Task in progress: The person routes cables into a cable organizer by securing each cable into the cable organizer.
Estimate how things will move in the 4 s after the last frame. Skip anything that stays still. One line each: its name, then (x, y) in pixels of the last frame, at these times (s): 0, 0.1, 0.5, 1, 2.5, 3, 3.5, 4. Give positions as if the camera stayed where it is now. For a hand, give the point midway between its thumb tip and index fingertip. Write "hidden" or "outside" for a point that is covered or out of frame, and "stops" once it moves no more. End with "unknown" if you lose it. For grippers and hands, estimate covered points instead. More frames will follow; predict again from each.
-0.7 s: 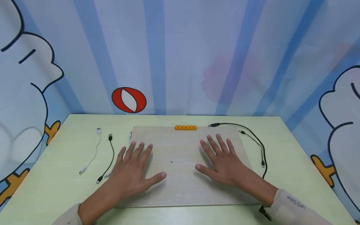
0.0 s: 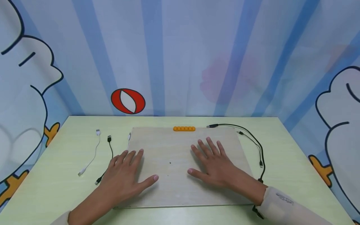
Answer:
left hand: (152, 160) (151, 160) (146, 161) (139, 162) (127, 173) (124, 174) (121, 171) (117, 169)
right hand: (190, 154) (189, 154) (185, 155) (181, 154) unknown

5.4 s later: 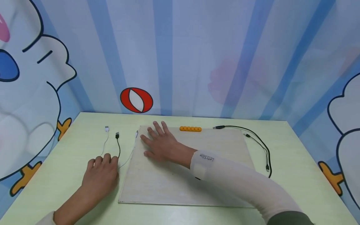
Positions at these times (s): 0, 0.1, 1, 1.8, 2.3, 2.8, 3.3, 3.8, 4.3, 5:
short white USB cable: (131, 154) (131, 154) (131, 154) (131, 154) (131, 154) (131, 155) (130, 156) (133, 157) (138, 158) (147, 156)
left hand: (119, 165) (119, 164) (119, 165) (120, 165) (121, 164) (118, 165) (119, 168) (125, 171) (131, 171) (139, 169)

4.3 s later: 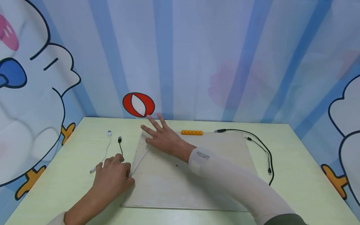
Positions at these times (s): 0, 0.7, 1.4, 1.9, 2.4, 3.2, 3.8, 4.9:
short white USB cable: (141, 161) (149, 160) (157, 157) (164, 156) (170, 153) (177, 150) (180, 147) (184, 144)
left hand: (133, 174) (141, 173) (151, 169) (158, 168) (166, 166) (173, 162) (177, 159) (183, 157)
right hand: (156, 139) (163, 137) (169, 135) (172, 135) (176, 132) (182, 129) (184, 128) (186, 126)

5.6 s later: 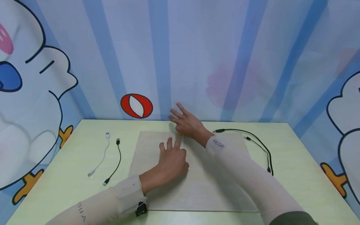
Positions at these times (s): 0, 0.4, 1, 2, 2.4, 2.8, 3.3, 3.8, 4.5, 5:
short white USB cable: (183, 144) (182, 144) (183, 145) (184, 153) (185, 148) stops
left hand: (183, 157) (185, 158) (183, 159) (180, 156) (176, 157) (171, 159) (164, 160) (154, 158) (131, 160) (120, 165)
right hand: (183, 126) (180, 126) (182, 127) (170, 129) (167, 130) (161, 133) (153, 137) (144, 141) (140, 141) (134, 142)

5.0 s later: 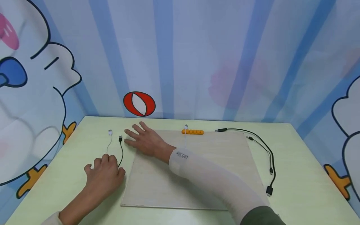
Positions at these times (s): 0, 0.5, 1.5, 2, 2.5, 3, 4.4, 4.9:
short black USB cable: (122, 157) (122, 157) (126, 159) (130, 159) (127, 157) (126, 155) (143, 164) (153, 164)
left hand: (122, 162) (120, 165) (118, 168) (119, 170) (120, 166) (119, 164) (136, 171) (146, 172)
right hand: (136, 140) (133, 145) (139, 141) (140, 140) (137, 142) (140, 138) (153, 137) (157, 137)

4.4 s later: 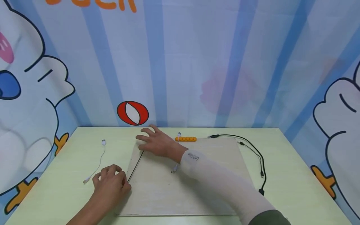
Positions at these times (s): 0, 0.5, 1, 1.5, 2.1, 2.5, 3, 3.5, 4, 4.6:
short black USB cable: (136, 167) (144, 165) (150, 162) (158, 161) (168, 156) (173, 153) (179, 150) (183, 149) stops
left hand: (130, 180) (140, 180) (145, 177) (154, 174) (165, 168) (169, 165) (176, 161) (181, 159) stops
right hand: (147, 145) (151, 144) (156, 141) (162, 141) (170, 138) (175, 137) (181, 134) (182, 132) stops

